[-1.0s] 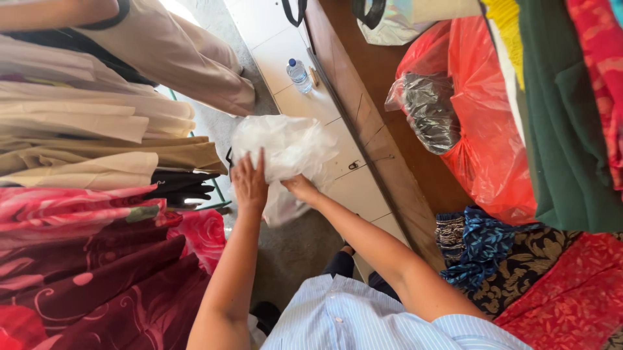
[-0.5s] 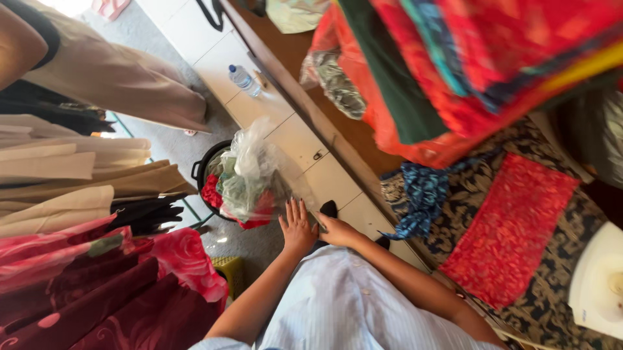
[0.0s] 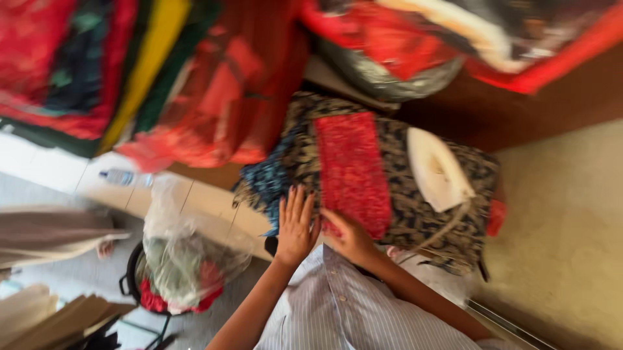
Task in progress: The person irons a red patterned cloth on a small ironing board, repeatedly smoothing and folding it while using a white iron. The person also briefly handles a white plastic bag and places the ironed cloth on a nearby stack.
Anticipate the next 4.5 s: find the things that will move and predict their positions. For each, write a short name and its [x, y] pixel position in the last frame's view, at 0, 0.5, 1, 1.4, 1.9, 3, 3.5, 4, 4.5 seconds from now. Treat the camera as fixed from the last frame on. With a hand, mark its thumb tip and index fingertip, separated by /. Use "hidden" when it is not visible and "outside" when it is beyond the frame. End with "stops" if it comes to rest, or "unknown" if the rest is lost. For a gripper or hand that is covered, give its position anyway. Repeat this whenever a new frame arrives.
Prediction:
red patterned cloth: [352, 175] [352, 175] [352, 175] [352, 175] [352, 175] [352, 175] [353, 166] stops
white iron: [438, 171] [440, 167] [381, 177] [363, 185] [338, 139] [480, 207] stops
left hand: [317, 217]/[309, 192] [357, 187]/[352, 164] [345, 187]/[334, 161] [340, 189]/[326, 162] [333, 190]/[320, 160] [342, 244]/[362, 221] [343, 221]/[348, 217] [357, 210]/[358, 196] [368, 199]/[363, 179]
right hand: [328, 232]/[324, 208] [447, 167]/[456, 143] [388, 175]/[386, 155] [367, 188]/[369, 163] [341, 145]/[343, 121] [366, 236]/[372, 207] [379, 231]/[374, 221] [396, 205]/[387, 194] [383, 194]/[379, 180]

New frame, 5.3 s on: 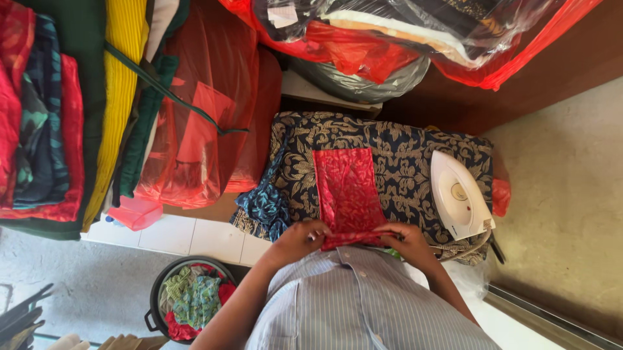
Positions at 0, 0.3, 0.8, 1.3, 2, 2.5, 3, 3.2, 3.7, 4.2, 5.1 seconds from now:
red patterned cloth: [349, 197] [349, 189] [345, 187] [337, 184] [337, 184] [337, 184] [337, 184] [337, 184] [341, 174] [327, 176] outside
white iron: [459, 195] [459, 195] [459, 195] [459, 195] [372, 196] [344, 186] [339, 179] [392, 185] [395, 170] [395, 170] hidden
left hand: [322, 236]/[329, 231] [317, 186]/[320, 181] [321, 168]/[303, 153] [328, 179]/[316, 158] [320, 196]/[307, 175] [324, 191]/[306, 168] [324, 196]/[311, 173] [323, 194]/[311, 171] [327, 193]/[309, 176] [321, 186]/[320, 179] [15, 249]/outside
right hand: [382, 237]/[375, 230] [369, 183]/[367, 180] [359, 161]/[365, 143] [365, 173]/[374, 152] [363, 190]/[363, 170] [337, 177]/[335, 157] [336, 161]/[339, 146] [396, 162]/[402, 148] [357, 184]/[371, 163] [345, 169]/[344, 155] [64, 76]/[63, 55]

